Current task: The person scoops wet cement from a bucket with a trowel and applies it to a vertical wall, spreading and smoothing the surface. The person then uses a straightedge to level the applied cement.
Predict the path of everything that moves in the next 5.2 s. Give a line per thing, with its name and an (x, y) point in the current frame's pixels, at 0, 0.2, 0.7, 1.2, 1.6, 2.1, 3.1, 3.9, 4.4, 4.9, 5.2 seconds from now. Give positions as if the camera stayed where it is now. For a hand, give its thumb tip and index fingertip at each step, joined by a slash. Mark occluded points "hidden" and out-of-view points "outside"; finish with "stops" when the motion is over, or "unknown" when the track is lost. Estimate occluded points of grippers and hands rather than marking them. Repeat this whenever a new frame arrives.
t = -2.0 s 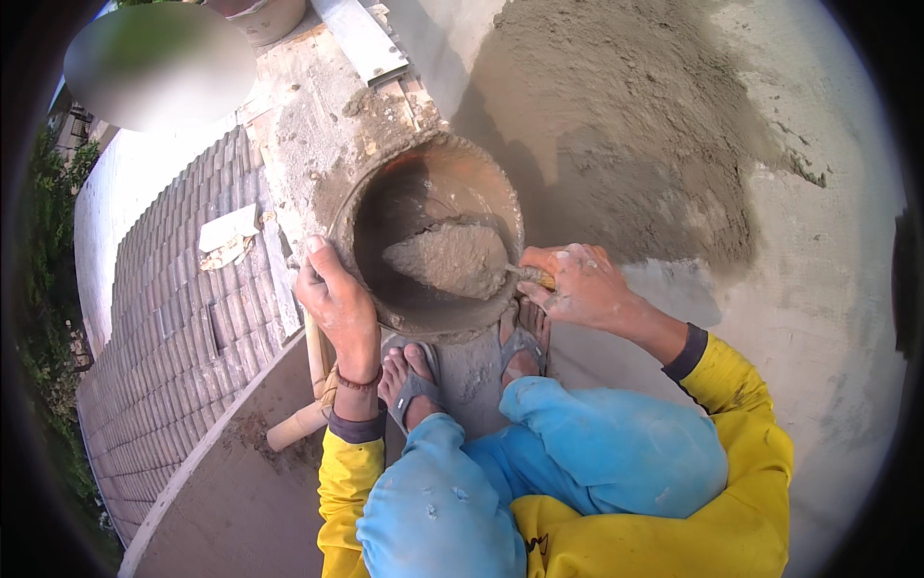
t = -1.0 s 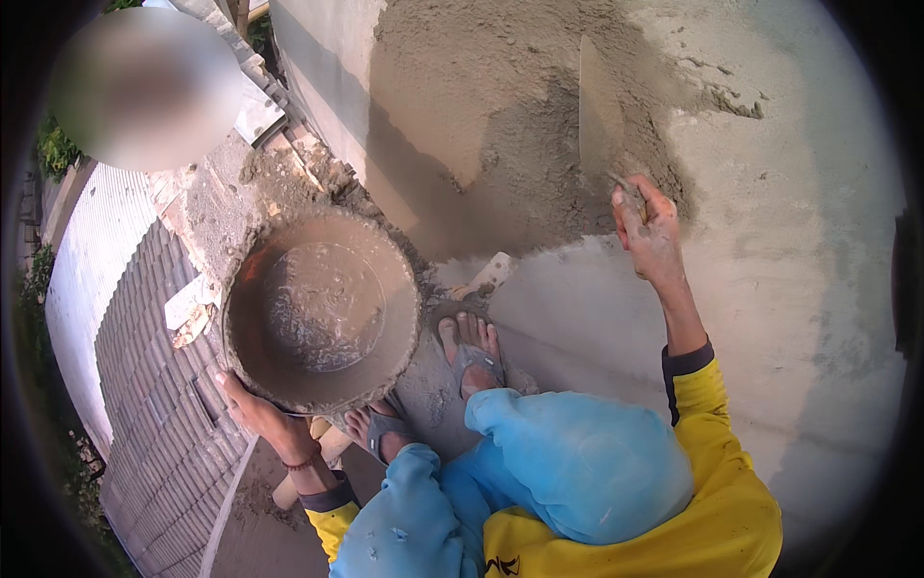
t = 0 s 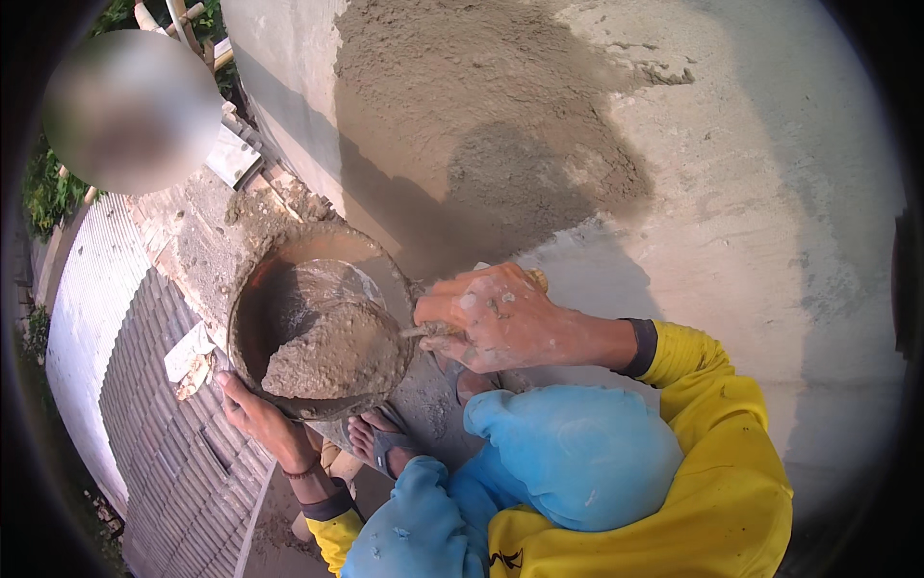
cement-coated bucket with wire handle: (321, 318) (317, 324) (342, 305) (331, 311) (325, 317) (324, 316) (316, 320) (321, 319) (317, 319) (319, 313) (329, 306)
pointed trowel with wooden handle: (368, 344) (431, 304) (470, 221) (366, 336) (569, 164) (487, 204) (544, 256) (548, 156) (629, 184) (604, 149) (401, 245)
left hand: (217, 378)/(241, 360) (217, 373)/(242, 364) (247, 339)/(277, 365) (224, 360)/(249, 358) (221, 369)/(253, 364) (219, 367)/(251, 365) (213, 366)/(236, 358) (218, 367)/(239, 361) (214, 368)/(228, 360) (218, 356)/(252, 363) (244, 329)/(275, 354)
right hand: (438, 343)/(438, 317) (514, 306)/(505, 313) (522, 233)/(528, 215) (442, 340)/(443, 316) (586, 202)/(590, 207) (502, 218)/(516, 212) (622, 303)/(610, 295) (568, 189)/(574, 196) (673, 241)/(676, 233) (636, 200)/(649, 202) (449, 245)/(442, 234)

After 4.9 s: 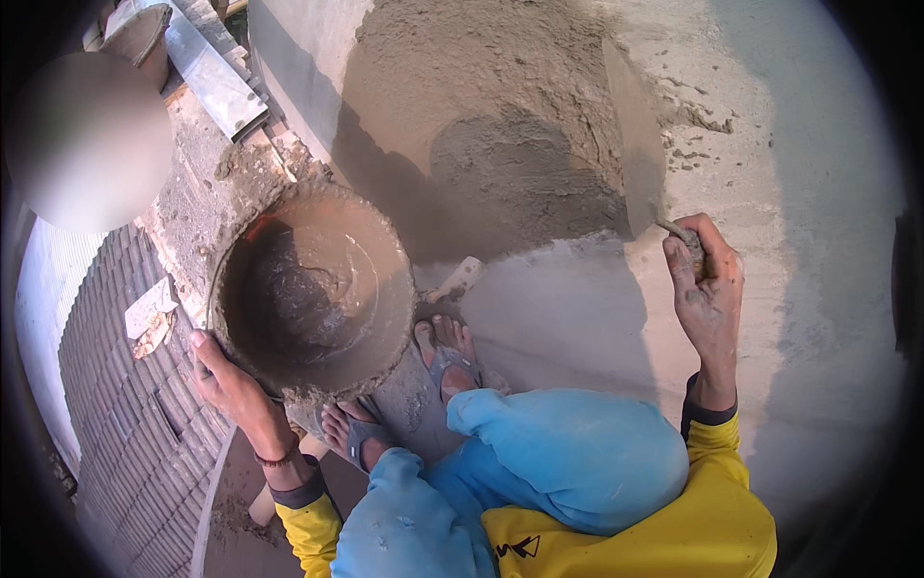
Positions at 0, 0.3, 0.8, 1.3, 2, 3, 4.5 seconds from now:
cement-coated bucket with wire handle: (313, 292) (332, 287) (315, 291) (291, 308) (332, 285) (274, 320) (280, 319)
pointed trowel with wooden handle: (642, 176) (410, 229) (363, 316) (487, 284) (375, 280) (522, 238) (515, 208)
left hand: (196, 330)/(232, 339) (232, 303)/(262, 333) (195, 337)/(227, 337) (183, 356)/(195, 335) (219, 316)/(254, 348) (176, 372)/(187, 351) (177, 369)/(190, 349)
right hand: (664, 231)/(673, 234) (460, 237)/(456, 225) (413, 330)/(424, 310) (516, 305)/(508, 318) (417, 284)/(416, 266) (544, 278)/(550, 275) (531, 236)/(539, 239)

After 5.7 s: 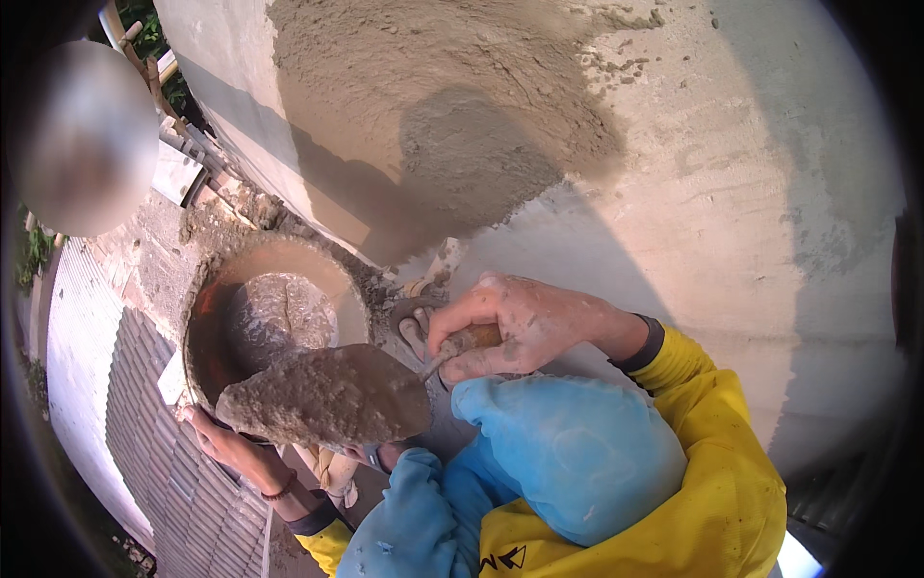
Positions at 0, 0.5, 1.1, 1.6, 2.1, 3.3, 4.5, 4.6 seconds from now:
cement-coated bucket with wire handle: (277, 325) (292, 310) (290, 315) (275, 332) (278, 330) stops
pointed trowel with wooden handle: (372, 387) (461, 203) (340, 322) (495, 263) (531, 229) (626, 143) (513, 241) (551, 199)
left hand: (190, 411)/(203, 393) (196, 371)/(232, 375) (199, 370)/(236, 385) (180, 391)/(197, 382) (178, 393)/(187, 384) (189, 393)/(202, 384) (182, 391)/(192, 382) (180, 390)/(196, 379)
right hand: (473, 377)/(459, 354) (551, 204)/(559, 198) (388, 319)/(389, 295) (537, 288)/(537, 302) (565, 255)/(575, 251) (645, 194)/(653, 205) (568, 280)/(565, 292) (597, 250)/(597, 268)

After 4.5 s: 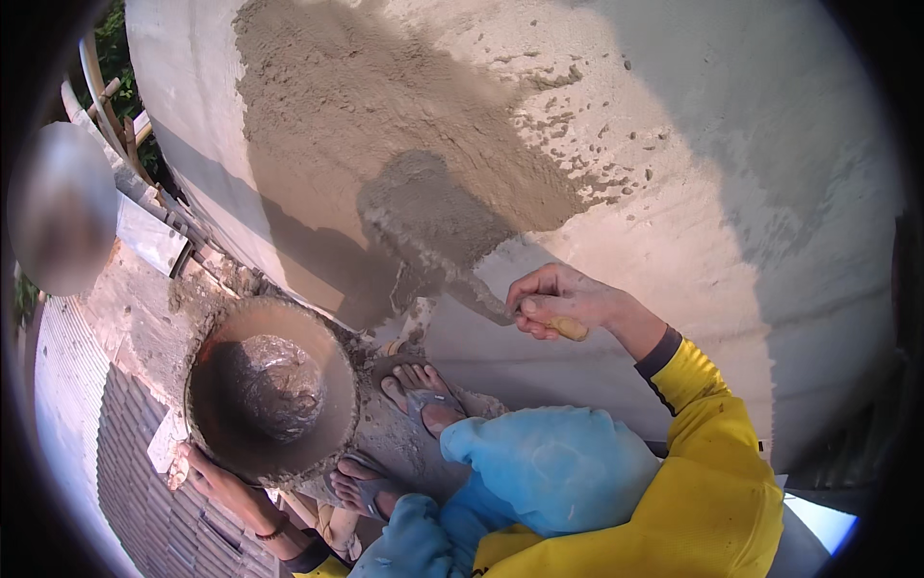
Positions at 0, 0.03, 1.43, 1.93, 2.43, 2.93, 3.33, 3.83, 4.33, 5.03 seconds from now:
cement-coated bucket with wire handle: (271, 392) (272, 386) (254, 403) (265, 388) (264, 393) stops
pointed trowel with wooden handle: (469, 289) (500, 248) (525, 322) (513, 296) (604, 229) (512, 374) (510, 290) (576, 256) (492, 343) (495, 245)
right hand: (521, 316)/(521, 328) (546, 287)/(549, 302) (557, 330)/(559, 340) (546, 306)/(555, 305) (625, 260)/(633, 265) (550, 359)/(554, 364) (545, 308)/(554, 309) (600, 284)/(606, 286) (528, 335)/(532, 346) (523, 264)/(532, 262)

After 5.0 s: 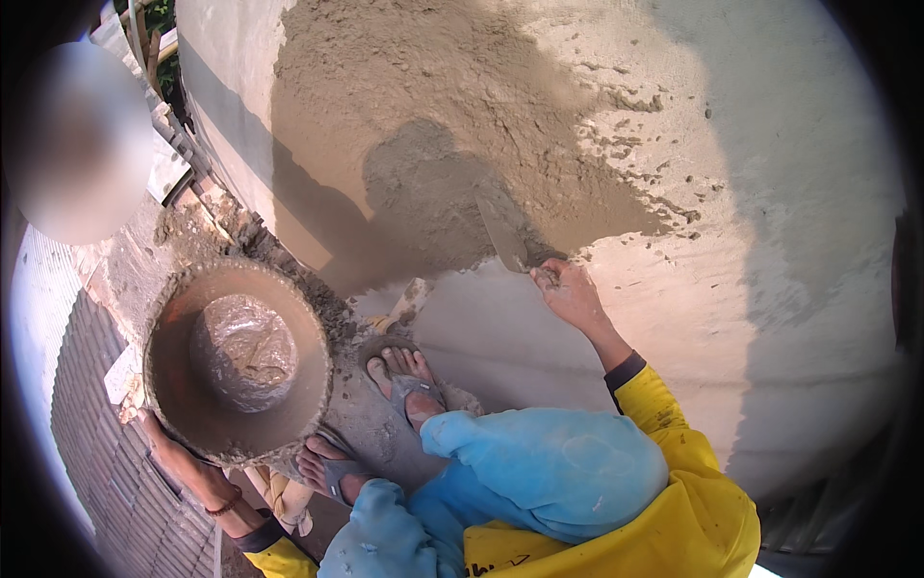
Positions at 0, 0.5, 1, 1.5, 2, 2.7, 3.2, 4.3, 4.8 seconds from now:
cement-coated bucket with wire handle: (237, 361) (241, 356) (243, 355) (250, 354) (229, 367) (134, 286) (133, 293) (139, 333) (117, 273)
pointed trowel with wooden handle: (511, 249) (673, 202) (535, 201) (326, 308) (255, 333) (170, 278) (145, 193) stops
long aluminum straightedge: (163, 168) (163, 168) (163, 168) (163, 168) (163, 168) (163, 168) (163, 168) (129, 93) (204, 133)
left hand: (142, 412)/(156, 393) (144, 408)/(160, 387) (145, 405)/(161, 383) (141, 406)/(158, 396) (123, 431)/(156, 461) unknown
right hand: (536, 274)/(544, 273) (681, 256)/(685, 267) (580, 237)/(581, 252) (416, 320)/(407, 293) (309, 377)/(292, 362) (180, 350)/(153, 320) (239, 366)/(212, 312) (193, 213)/(199, 142) (333, 288)/(303, 277)

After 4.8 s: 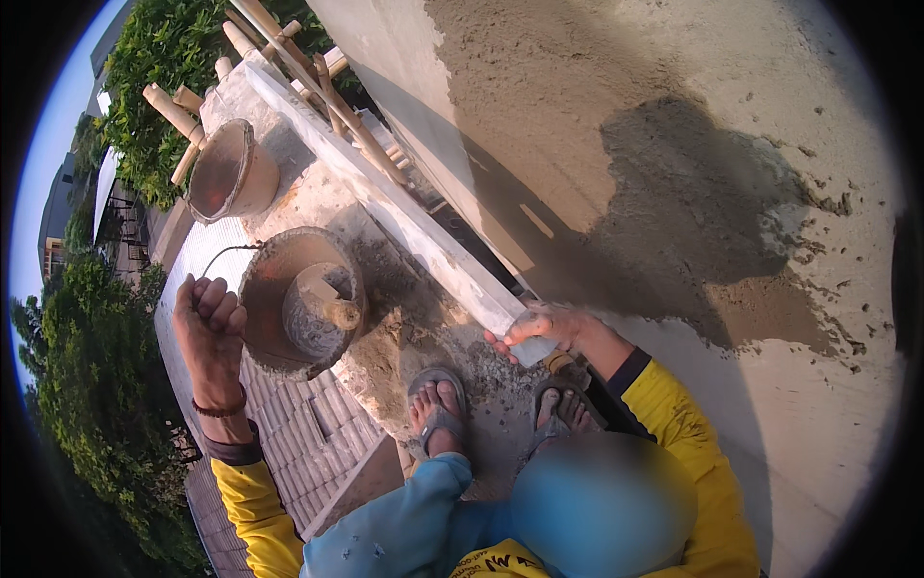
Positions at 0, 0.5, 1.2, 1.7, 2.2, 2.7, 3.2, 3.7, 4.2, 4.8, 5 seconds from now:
cement-coated bucket with wire handle: (300, 302) (302, 247) stops
long aluminum straightedge: (372, 198) (455, 233) (498, 231) (549, 269) (568, 269) (560, 248) (574, 257) (570, 252) (573, 254) (591, 272) (588, 266)
left hand: (189, 274)/(195, 298) (185, 228)/(187, 245) (403, 371)/(403, 369) (482, 195)/(478, 211) (512, 203)/(506, 220) (504, 193)/(504, 207) (525, 203)/(531, 218) (512, 185)/(515, 205) (513, 182)/(520, 197) (532, 193)/(537, 207) (512, 173)/(520, 191)
right hand: (504, 340)/(480, 320) (579, 433)/(579, 360) (605, 428)/(619, 370) (639, 422)/(650, 369) (645, 401)/(678, 376) (673, 375)/(673, 381) (697, 400)/(696, 402) (691, 390)/(691, 390) (703, 392)/(701, 391) (722, 407)/(717, 406) (714, 401)/(713, 401)

